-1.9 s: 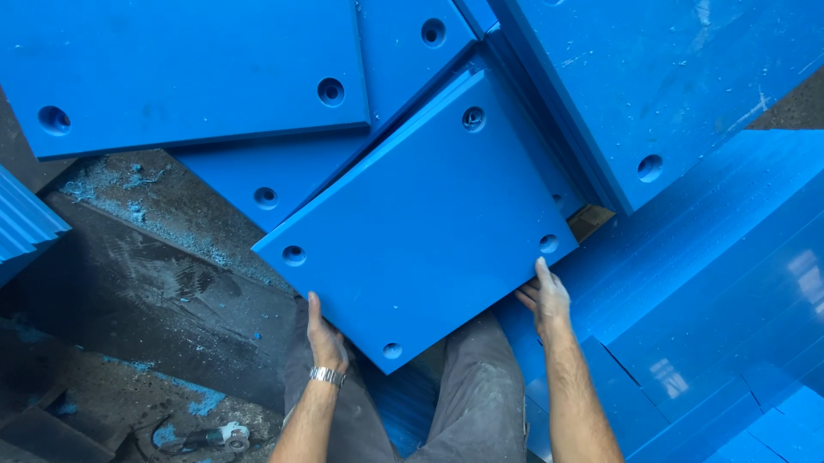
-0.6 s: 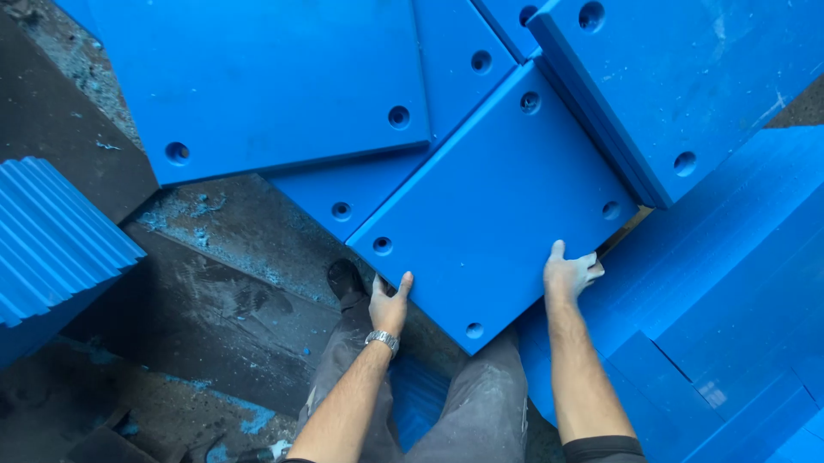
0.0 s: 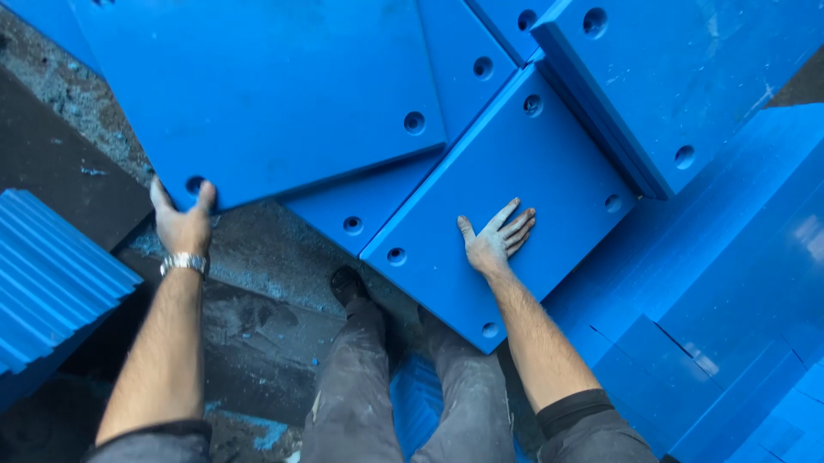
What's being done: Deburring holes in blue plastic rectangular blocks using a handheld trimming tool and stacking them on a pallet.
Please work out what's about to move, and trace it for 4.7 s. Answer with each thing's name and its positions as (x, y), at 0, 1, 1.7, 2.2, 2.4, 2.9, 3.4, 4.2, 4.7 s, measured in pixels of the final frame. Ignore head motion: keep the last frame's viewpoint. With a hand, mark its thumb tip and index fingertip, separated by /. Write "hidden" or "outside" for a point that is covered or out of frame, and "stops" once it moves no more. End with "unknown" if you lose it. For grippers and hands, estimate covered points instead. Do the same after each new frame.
blue plastic block with four holes: (264, 71) (354, 86) (364, 87) (366, 88) (365, 77) (367, 74) stops
blue plastic block with four holes: (689, 64) (689, 64) (689, 64) (689, 64) (689, 64) (689, 64) (689, 64) outside outside
left hand: (213, 194)/(157, 183) (347, 238)/(283, 220) (269, 188)/(211, 192) (179, 132)/(192, 151) (178, 126)/(191, 148) (180, 133)/(192, 160) (463, 32)/(457, 8) outside outside
right hand: (459, 222)/(519, 205) (457, 232)/(514, 215) (442, 153)/(485, 135) (420, 21)/outside (421, 21)/outside (420, 35)/(464, 6) (501, 119)/(533, 123) (501, 129)/(524, 137) (509, 135)/(518, 143)

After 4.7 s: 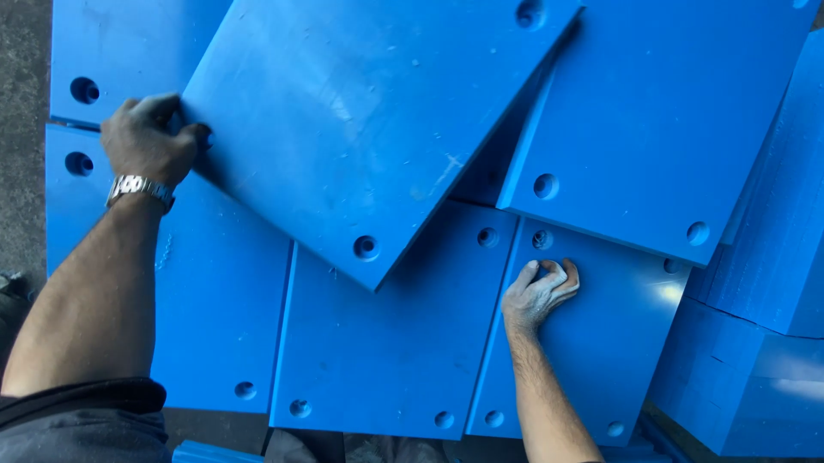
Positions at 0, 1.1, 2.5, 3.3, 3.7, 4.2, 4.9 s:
blue plastic block with four holes: (373, 90) hidden (135, 79) stops
blue plastic block with four holes: (669, 109) (669, 109) (489, 111) (464, 137) (405, 139) (417, 88) (419, 68)
right hand: (532, 261)/(545, 264) (527, 260)/(546, 265) (315, 232)/(343, 207) (319, 281)/(330, 252) (288, 291)/(299, 263) (303, 238)/(314, 211) (323, 185)/(334, 159)

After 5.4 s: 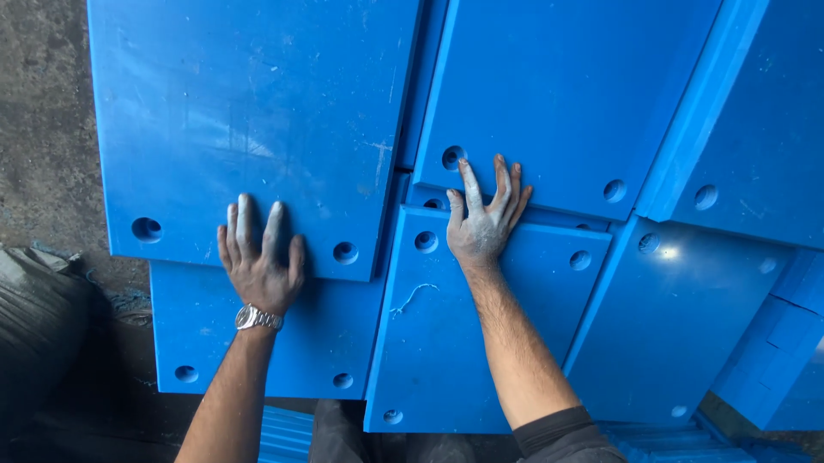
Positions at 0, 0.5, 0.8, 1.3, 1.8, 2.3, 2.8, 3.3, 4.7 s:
blue plastic block with four holes: (479, 328) (479, 328) (479, 328) (479, 328) (479, 328) (479, 328) (479, 328) (471, 320) (499, 319)
blue plastic block with four holes: (251, 116) (257, 70) (261, 20) outside (296, 9) (296, 17) (296, 38) (299, 111) (299, 111)
blue plastic block with four holes: (766, 129) (766, 129) (766, 129) (766, 129) (766, 129) (766, 129) (766, 129) (766, 129) (674, 230)
left hand: (303, 232)/(284, 201) (311, 197)/(286, 160) (331, 150)/(306, 102) (296, 66)/(264, 16) (206, 14)/outside (220, 38)/outside (219, 38)/outside (371, 421)/(348, 418) (496, 424)/(474, 401)
right hand: (450, 192)/(461, 165) (452, 189)/(463, 161) (453, 190)/(464, 162) (455, 191)/(466, 164) (456, 190)/(468, 163) (457, 193)/(469, 168) (457, 186)/(470, 160) (464, 200)/(483, 172) (551, 374)/(569, 354)

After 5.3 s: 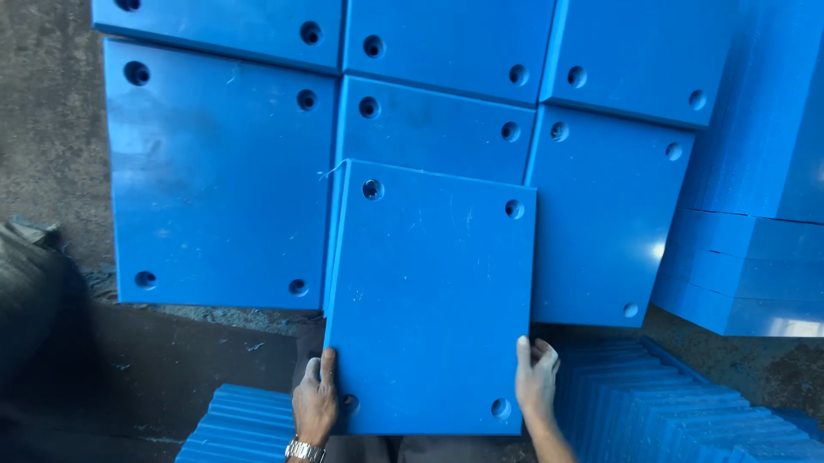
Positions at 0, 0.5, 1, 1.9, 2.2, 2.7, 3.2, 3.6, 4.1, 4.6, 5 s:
blue plastic block with four holes: (435, 144) (435, 144) (435, 144) (435, 144) (435, 144) (435, 144) (428, 197) (428, 200) (422, 196) stops
blue plastic block with four holes: (431, 298) (315, 287) (215, 232) (236, 179) (234, 175) (227, 180) stops
blue plastic block with four holes: (637, 51) (637, 51) (637, 51) (637, 51) (637, 51) (637, 51) (637, 51) (637, 51) (637, 51) (651, 48) (664, 40)
blue plastic block with four holes: hidden hidden hidden hidden hidden hidden hidden hidden hidden (596, 98) (650, 89)
left hand: (328, 349)/(326, 363) (170, 360)/(193, 381) (52, 311)/(82, 335) (84, 279)/(66, 282) (107, 277)/(118, 283) (113, 282)/(122, 285) (321, 301)/(286, 295) (372, 295)/(323, 307) (510, 160)/(499, 126) stops
right hand: (517, 337)/(536, 338) (402, 330)/(407, 330) (302, 274)/(318, 277) (309, 329)/(315, 351) (304, 305)/(301, 311) (308, 299)/(303, 308) (460, 312)/(441, 309) (468, 310)/(454, 316) (600, 133)/(637, 106) (606, 92)/(634, 57) (566, 101)/(578, 86)

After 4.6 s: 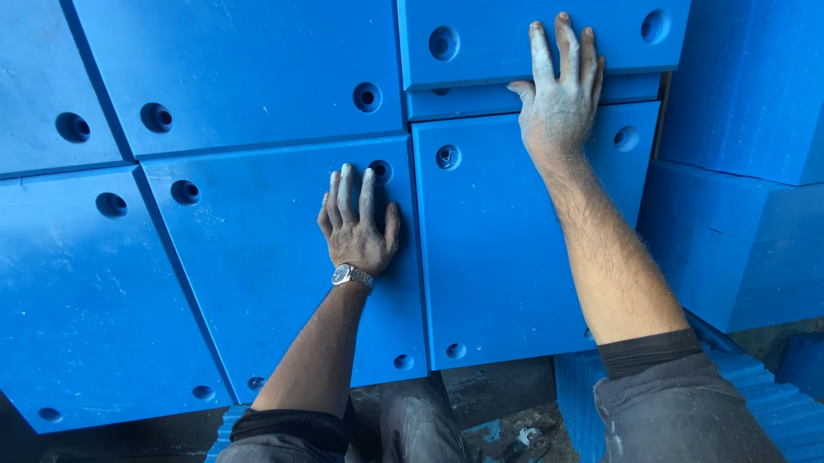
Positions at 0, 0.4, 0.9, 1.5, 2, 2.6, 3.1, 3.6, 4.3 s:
blue plastic block with four holes: (543, 26) (548, 22) (548, 22) (548, 22) outside outside outside outside outside
blue plastic block with four holes: (496, 100) (552, 90) (551, 93) (572, 90) (572, 90) hidden hidden hidden hidden
left hand: (392, 209)/(369, 172) (394, 209)/(371, 173) (393, 206)/(370, 170) (395, 206)/(370, 171) (390, 207)/(366, 170) (390, 205)/(366, 169) (391, 206)/(367, 169) (395, 208)/(371, 171) (372, 395)/(358, 373)
right hand: (511, 86)/(533, 33) (444, 123)/(457, 98) (430, 132)/(443, 101) (547, 144)/(576, 122) (417, 104)/(446, 64) (416, 129)/(444, 97) (420, 140)/(446, 108) (426, 212)/(458, 179) (413, 354)/(418, 319)

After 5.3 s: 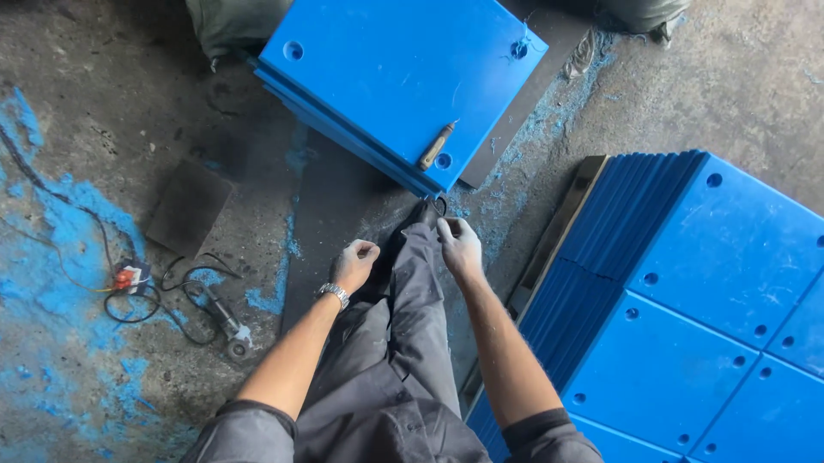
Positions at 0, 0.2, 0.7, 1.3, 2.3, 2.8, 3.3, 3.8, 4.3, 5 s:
handheld deburring tool: (436, 145) (436, 145) (465, 126) (517, 110) (450, 166) (458, 166) (445, 179) (442, 160) (481, 170) (522, 36)
left hand: (378, 247)/(375, 247) (385, 194)/(373, 177) (413, 119)/(405, 74) (328, 52)/(312, 31) (413, 180)/(435, 121) (416, 187)/(442, 127) (414, 190)/(442, 130) (417, 186)/(440, 127) (426, 173)/(441, 125) (451, 88)/(452, 60)
right hand: (440, 221)/(443, 223) (436, 157)/(448, 169) (465, 116)/(474, 122) (504, 112)/(516, 119) (448, 177)/(461, 173) (457, 178)/(469, 174) (441, 181)/(443, 198) (449, 158)/(439, 165) (489, 168)/(473, 170) (523, 47)/(531, 37)

